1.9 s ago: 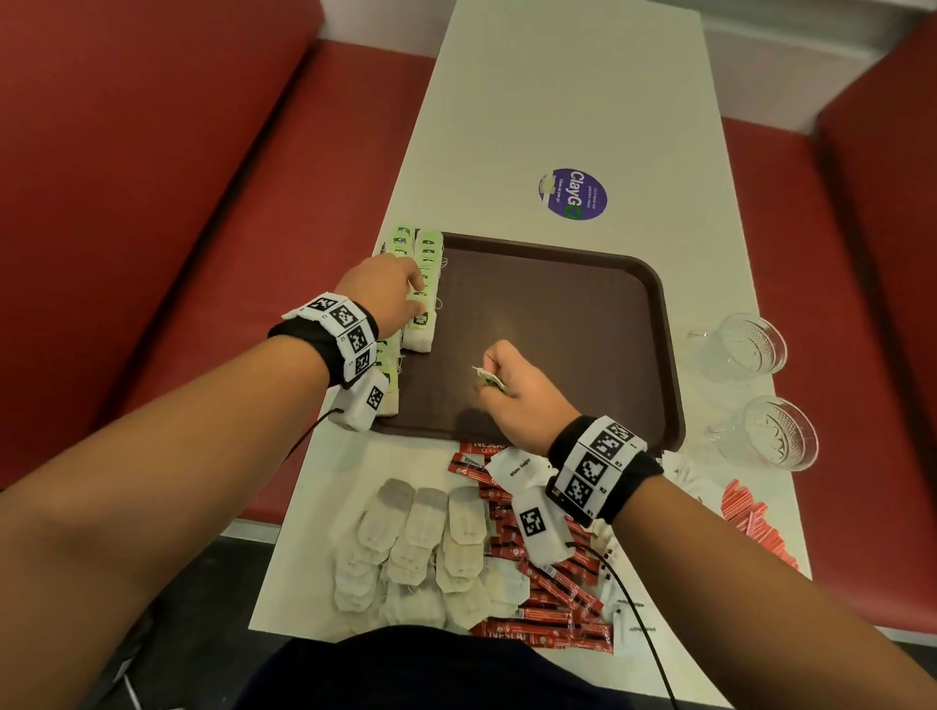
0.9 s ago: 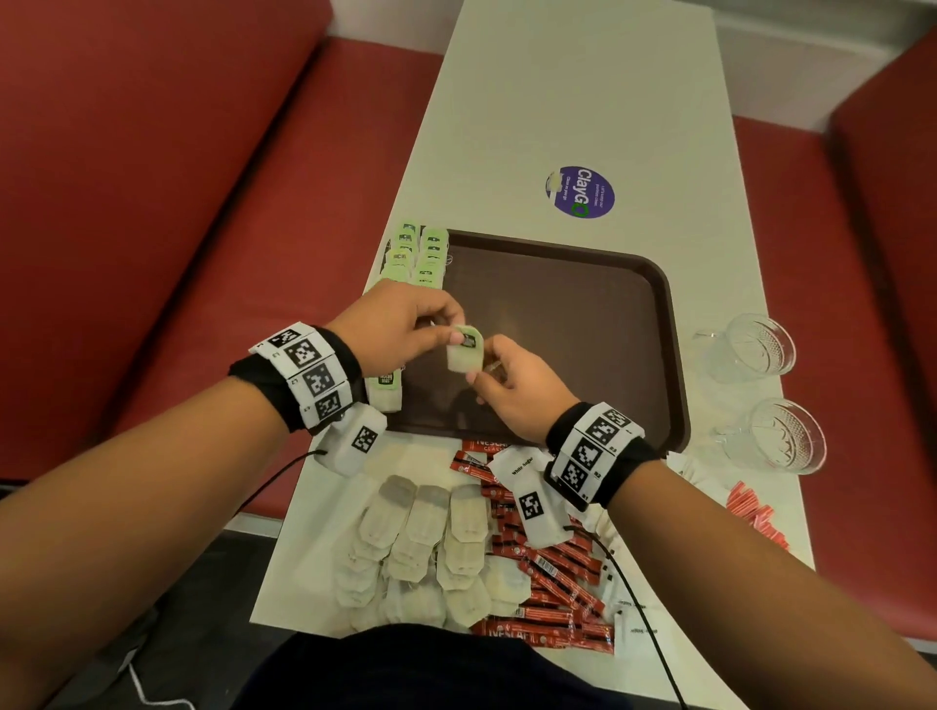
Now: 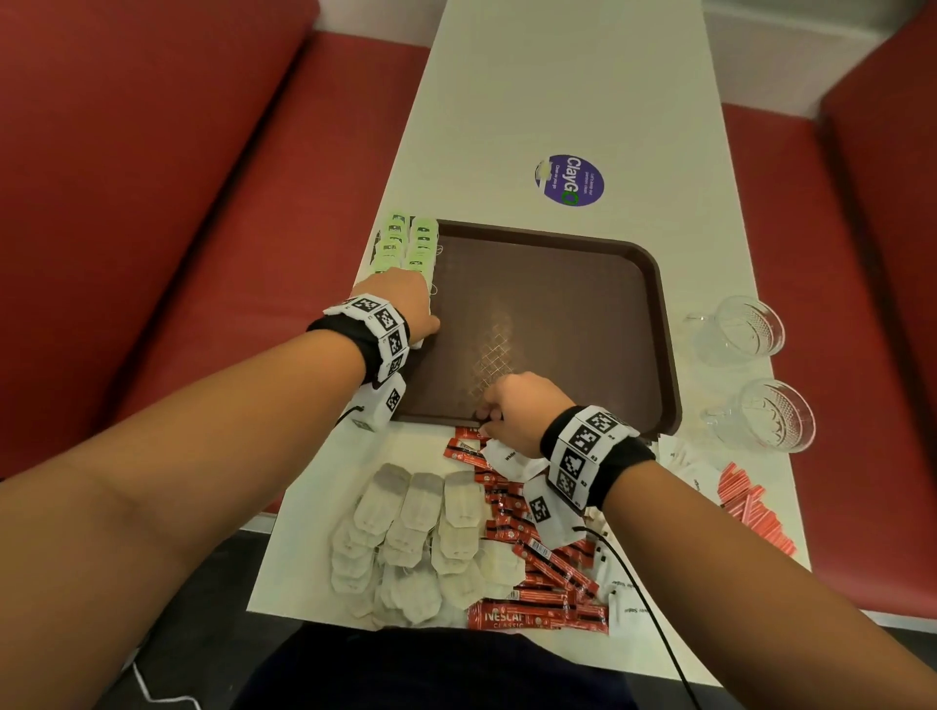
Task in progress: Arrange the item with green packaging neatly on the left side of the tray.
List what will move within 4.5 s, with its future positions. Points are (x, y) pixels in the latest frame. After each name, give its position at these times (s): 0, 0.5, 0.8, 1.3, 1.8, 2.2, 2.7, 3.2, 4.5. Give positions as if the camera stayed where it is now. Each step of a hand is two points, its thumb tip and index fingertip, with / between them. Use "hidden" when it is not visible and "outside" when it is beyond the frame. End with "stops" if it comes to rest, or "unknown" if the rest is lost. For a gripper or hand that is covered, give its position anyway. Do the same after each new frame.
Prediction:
green-tagged tea bag: (422, 501) (422, 501) (422, 501) (414, 508) (421, 497) (422, 452) (434, 389) (411, 344) (409, 337)
green-tagged tea bag: (463, 498) (463, 498) (463, 498) (461, 503) (455, 503) (455, 444) (460, 383) (479, 381) (456, 377)
left hand: (435, 316)/(410, 307) (399, 363)/(376, 349) (422, 379)/(401, 373) (420, 544)/(431, 495) (426, 491)/(418, 488) (419, 431)/(430, 431) (429, 379)/(439, 380) (409, 327)/(416, 320) (407, 382)/(375, 357)
right hand: (484, 422)/(480, 417) (486, 424)/(479, 417) (465, 468)/(465, 438) (468, 535)/(457, 493) (464, 510)/(446, 497) (457, 463)/(472, 459) (440, 398)/(446, 398) (472, 386)/(483, 384) (452, 374)/(455, 372)

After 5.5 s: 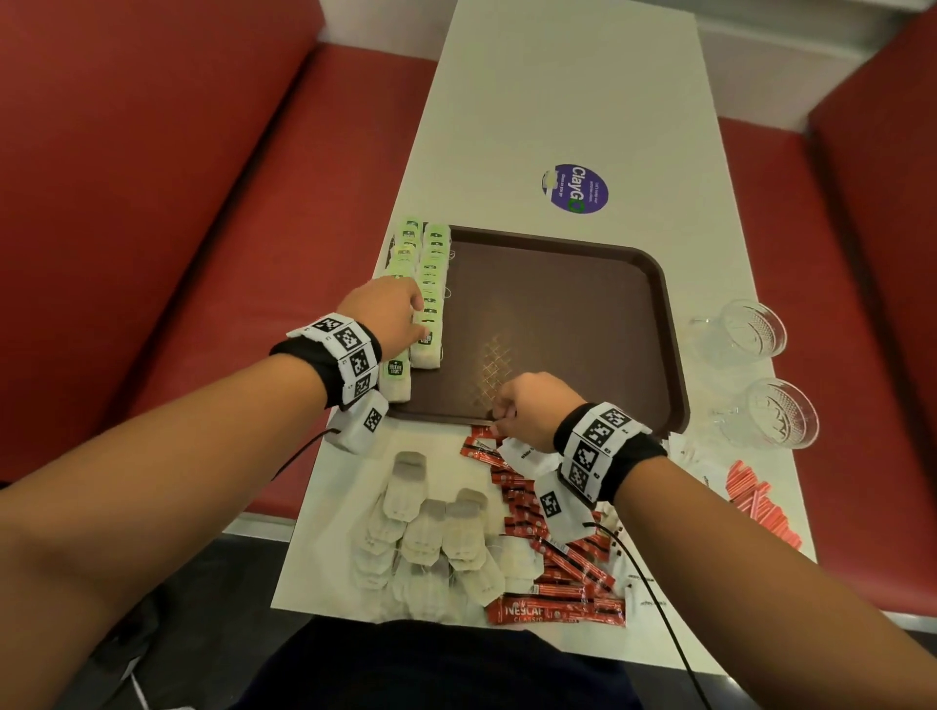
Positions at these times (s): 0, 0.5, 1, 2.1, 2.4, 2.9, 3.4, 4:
green-tagged tea bag: (404, 486) (404, 486) (400, 492) (436, 398) (428, 379) (429, 357) (433, 356) hidden
green-tagged tea bag: (463, 530) (463, 530) (448, 516) (461, 401) (470, 386) (486, 379) (480, 383) (466, 357)
left hand: (429, 329)/(418, 312) (447, 373)/(440, 353) (401, 533)/(405, 495) (437, 397)/(442, 396) (424, 365)/(426, 364) (434, 344)/(429, 324) (448, 370)/(438, 349) (458, 347)/(456, 350)
right hand: (493, 425)/(499, 421) (490, 425)/(500, 419) (430, 557)/(436, 520) (446, 416)/(448, 401) (454, 392)/(455, 381) (480, 388)/(488, 376) (477, 388)/(478, 389) (465, 372)/(473, 363)

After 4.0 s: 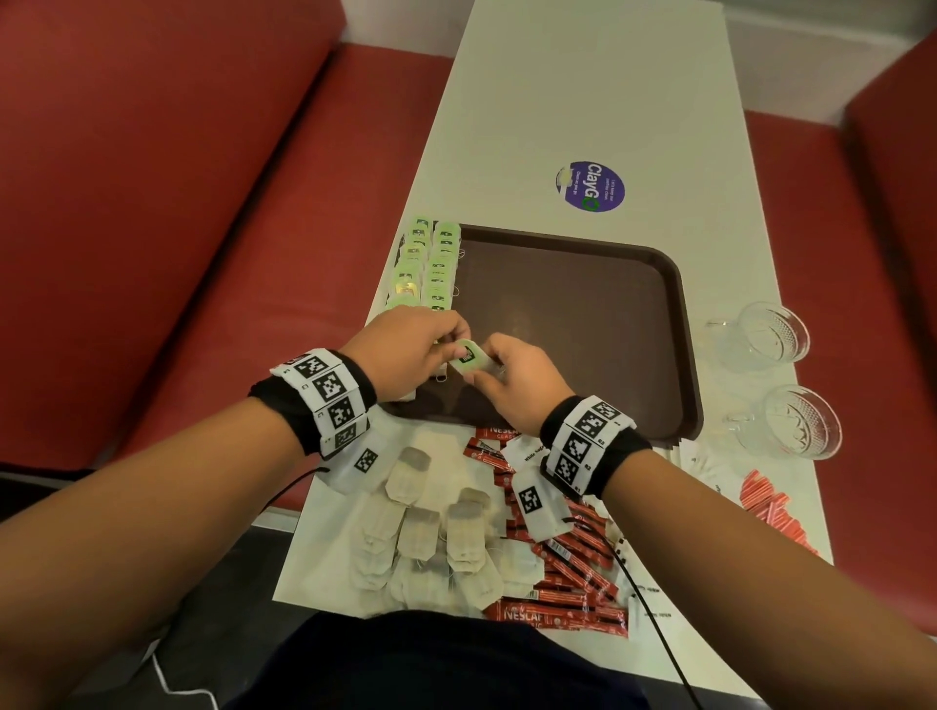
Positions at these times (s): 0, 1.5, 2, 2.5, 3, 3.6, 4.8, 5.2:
green-tagged tea bag: (468, 357) (428, 370) (428, 370) (428, 370) hidden hidden hidden hidden
green-tagged tea bag: (407, 476) (406, 481) (409, 467) (441, 411) (426, 388) (437, 372) hidden hidden
green-tagged tea bag: (466, 531) (462, 534) (465, 500) (471, 417) (485, 399) (483, 385) (432, 371) (432, 370)
left hand: (461, 347)/(460, 350) (401, 505)/(416, 471) (411, 474)/(419, 462) (439, 404)/(449, 405) (424, 373)/(427, 368) (442, 388)/(440, 362) (432, 351)/(429, 331) (452, 395)/(442, 367)
right hand: (469, 372)/(478, 363) (458, 546)/(459, 526) (459, 499)/(458, 493) (443, 425)/(457, 414) (478, 405)/(486, 392) (486, 391)/(483, 390) (494, 423)/(490, 416) (490, 431)/(491, 417)

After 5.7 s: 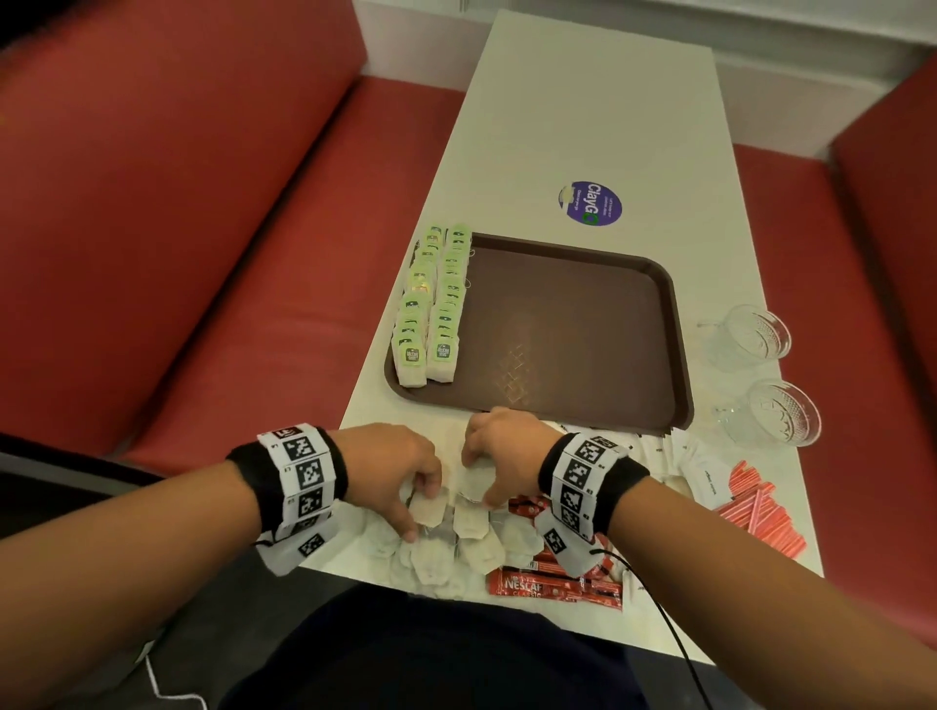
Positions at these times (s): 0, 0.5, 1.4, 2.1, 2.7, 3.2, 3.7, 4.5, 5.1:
green-tagged tea bag: (427, 507) (436, 489) (453, 373) (445, 372) hidden hidden hidden hidden hidden
green-tagged tea bag: (477, 479) (473, 476) (475, 375) (492, 368) (464, 357) (441, 376) stops
green-tagged tea bag: (399, 476) (399, 476) (399, 476) (399, 476) (399, 476) (399, 476) (399, 476) (407, 472) (422, 446)
green-tagged tea bag: hidden hidden (469, 502) (469, 502) (469, 502) (469, 502) (469, 502) (471, 510) (469, 469)
left hand: (417, 541)/(429, 496) (430, 492)/(431, 487) (446, 366)/(439, 368) (451, 391)/(448, 369) (459, 345)/(456, 347) (431, 364)/(415, 347) (414, 376)/(409, 362) (407, 500)/(414, 462) (418, 459)/(416, 451)
right hand: (482, 503)/(466, 464) (479, 493)/(455, 461) (458, 383)/(457, 380) (486, 373)/(487, 376) (465, 374)/(468, 369) (462, 383)/(461, 382) (430, 378)/(450, 380) (472, 533)/(460, 498) (465, 477)/(465, 473)

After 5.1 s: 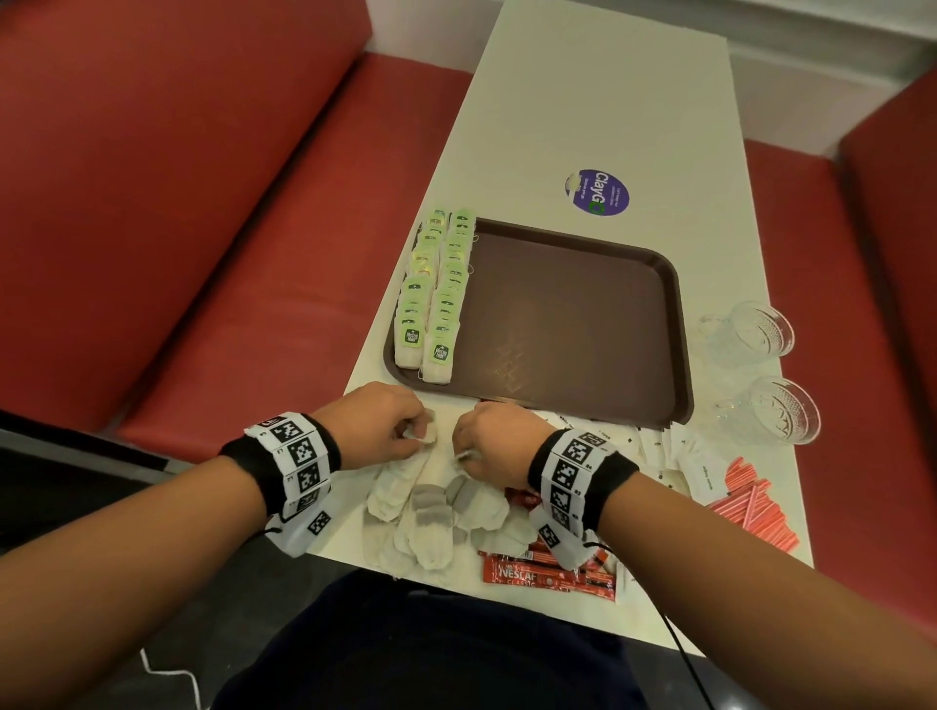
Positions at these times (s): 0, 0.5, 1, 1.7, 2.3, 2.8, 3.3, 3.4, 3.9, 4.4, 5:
green-tagged tea bag: (420, 432) (447, 368) (488, 302) (484, 234) (488, 237) (491, 240) hidden hidden hidden hidden hidden
green-tagged tea bag: (467, 457) (495, 370) (519, 318) (530, 294) (536, 281) (500, 224) (489, 232) stops
green-tagged tea bag: hidden (408, 463) (408, 463) (408, 463) (408, 463) (408, 463) (408, 463) (408, 463) (408, 463) (406, 465) (420, 419)
green-tagged tea bag: hidden (481, 504) (481, 504) (481, 504) (481, 504) (481, 504) (481, 504) (481, 504) (481, 504) (483, 505) (491, 432)
left hand: (416, 445)/(413, 437) (445, 361)/(447, 359) (483, 294)/(483, 292) (481, 231)/(474, 210) (539, 231)/(521, 236) (493, 218)/(490, 214) (486, 220)/(478, 209) (498, 237)/(479, 230) (502, 271)/(494, 265) (402, 489)/(421, 458) (422, 415)/(427, 410)
right hand: (462, 464)/(462, 461) (483, 376)/(490, 368) (492, 326)/(502, 313) (525, 306)/(523, 303) (532, 286)/(527, 290) (510, 346)/(512, 337) (519, 396)/(512, 398) (520, 396)/(512, 399) (492, 406)/(494, 396) (493, 543)/(473, 504) (481, 442)/(483, 444)

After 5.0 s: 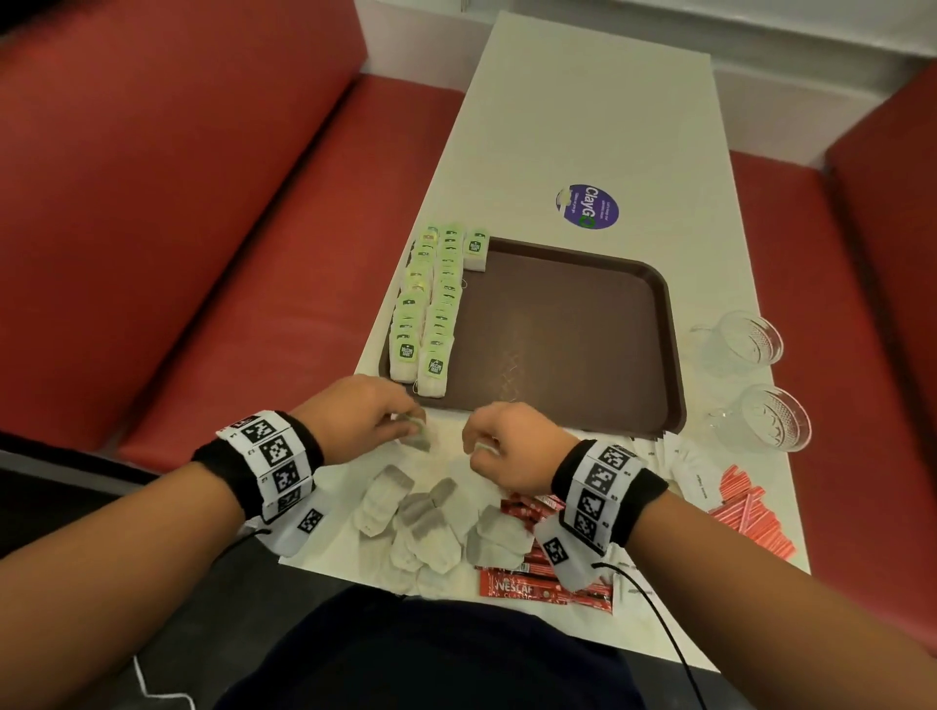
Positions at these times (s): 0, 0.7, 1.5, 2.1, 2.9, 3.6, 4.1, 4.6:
green-tagged tea bag: (414, 433) (484, 327) (476, 260) hidden hidden hidden hidden hidden
green-tagged tea bag: (485, 445) (518, 334) (562, 330) (547, 314) (478, 283) (477, 273) (476, 265) (476, 265)
left hand: (416, 429)/(421, 424) (479, 324)/(476, 320) (468, 250)/(458, 233) (541, 246)/(523, 249) (483, 263)/(481, 259) (484, 270)/(467, 250) (475, 359)/(462, 352) (424, 585)/(432, 545)
right hand: (475, 455)/(477, 457) (486, 330)/(490, 334) (554, 332)/(558, 333) (537, 311)/(540, 313) (518, 401)/(520, 394) (527, 408)/(525, 415) (496, 439)/(504, 421) (506, 569)/(503, 525)

